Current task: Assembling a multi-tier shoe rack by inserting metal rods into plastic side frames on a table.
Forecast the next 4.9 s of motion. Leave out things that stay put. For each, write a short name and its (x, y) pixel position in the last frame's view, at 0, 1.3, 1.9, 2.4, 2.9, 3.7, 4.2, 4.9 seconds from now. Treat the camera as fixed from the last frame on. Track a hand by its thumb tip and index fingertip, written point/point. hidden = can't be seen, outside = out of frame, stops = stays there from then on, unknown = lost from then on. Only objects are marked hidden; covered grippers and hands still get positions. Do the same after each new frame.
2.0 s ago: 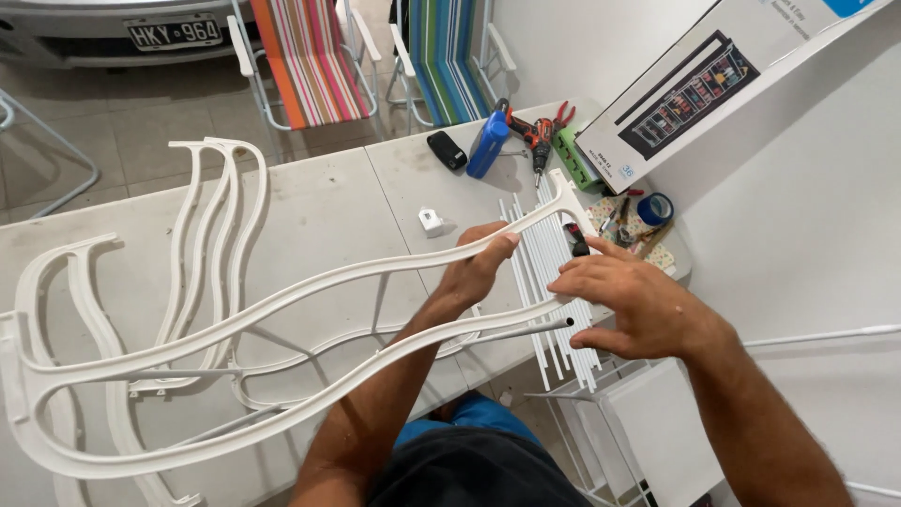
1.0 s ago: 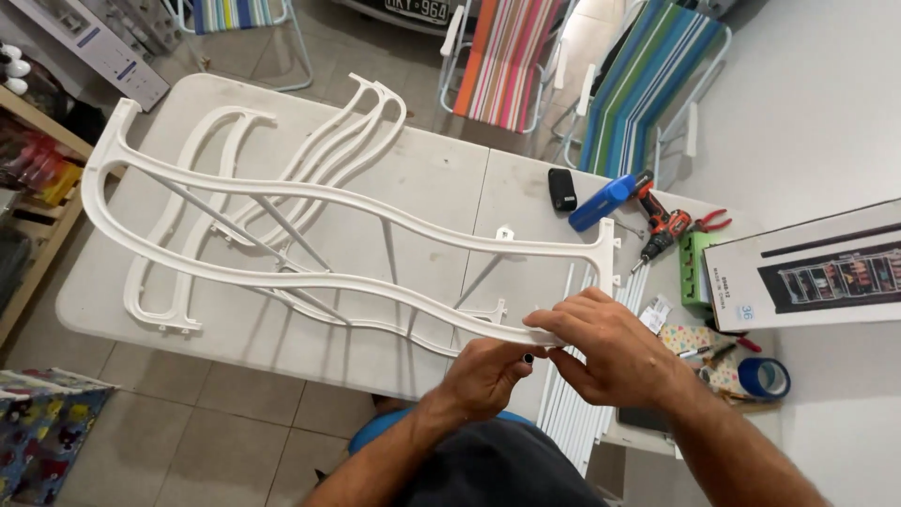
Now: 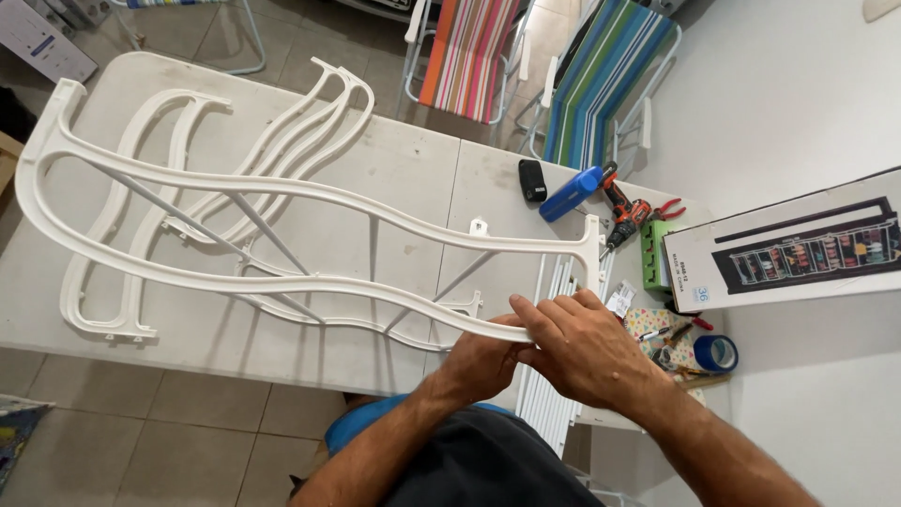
white shoe rack section with metal rods: (324, 253) (366, 246) (420, 224) (449, 265) (496, 293) (462, 269) (444, 259) (440, 249)
left hand: (534, 345)/(540, 332) (309, 286)/(333, 291) (504, 274)/(493, 271) (488, 352)/(497, 348) (191, 238)/(183, 144) (149, 190)/(168, 150) (199, 318)/(229, 309) (151, 267)/(169, 258)
right hand: (513, 353)/(509, 303) (512, 309)/(534, 310) (588, 290)/(581, 302) (522, 314)/(514, 321) (657, 253)/(645, 235) (702, 210)/(666, 181) (761, 279)/(674, 278) (731, 275)/(670, 278)

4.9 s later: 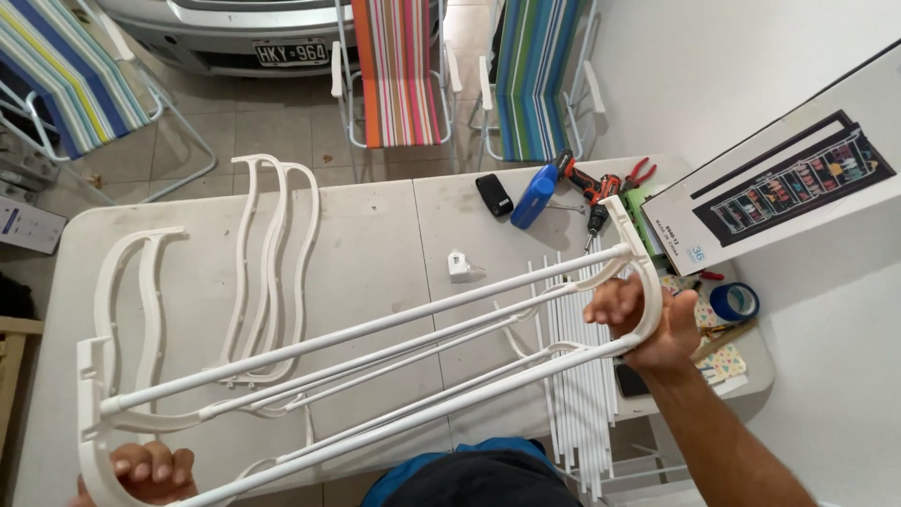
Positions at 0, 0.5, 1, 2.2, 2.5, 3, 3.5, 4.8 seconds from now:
white shoe rack section with metal rods: (387, 366) (390, 366) (413, 426) (379, 303) (382, 302) (403, 279) (374, 307) (336, 336)
left hand: (121, 481)/(137, 465) (135, 429)/(182, 416) (63, 506)/(151, 462) (55, 452)/(153, 415) (115, 425)/(171, 400) (196, 502)/(235, 482) outside/(190, 500) outside
right hand: (677, 299)/(622, 314) (626, 263)/(594, 278) (671, 311)/(609, 301) (651, 264)/(582, 266) (621, 264)/(577, 277) (599, 329)/(581, 337) (657, 386)/(611, 392) (671, 271)/(730, 161)

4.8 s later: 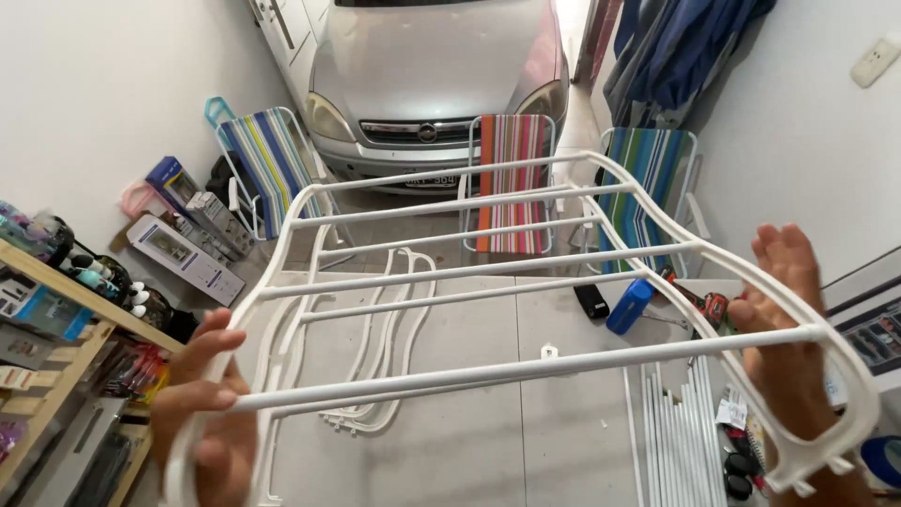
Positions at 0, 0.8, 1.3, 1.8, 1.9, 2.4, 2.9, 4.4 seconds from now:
white shoe rack section with metal rods: (486, 289) (498, 426) (519, 434) (521, 426) (522, 406) (508, 395) (508, 383) (531, 398)
left hand: (212, 440)/(227, 397) (198, 445)/(267, 397) (260, 458)/(299, 424) (301, 377)/(321, 384) (317, 365)/(315, 359) (289, 450)/(291, 419) (292, 380)/(289, 348) (296, 389)/(333, 362)
right hand: (738, 309)/(785, 229) (858, 348)/(755, 290) (829, 351)/(760, 327) (734, 318)/(706, 305) (746, 305)/(703, 309) (704, 287)/(669, 294) (758, 327)/(695, 298) (748, 350)/(676, 347)

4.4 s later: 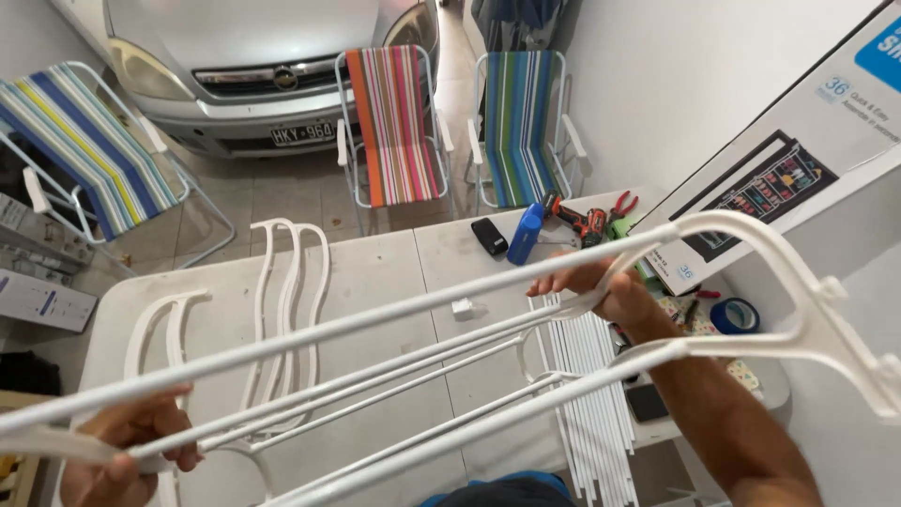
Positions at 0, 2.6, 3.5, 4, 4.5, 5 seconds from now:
white shoe rack section with metal rods: (422, 380) (347, 229) (399, 219) (410, 198) (352, 317) (367, 427)
right hand: (616, 281)/(555, 290) (637, 332)/(598, 364) (653, 324)/(602, 331) (636, 325)/(593, 319) (836, 301)/(833, 182) (732, 278)/(655, 258)

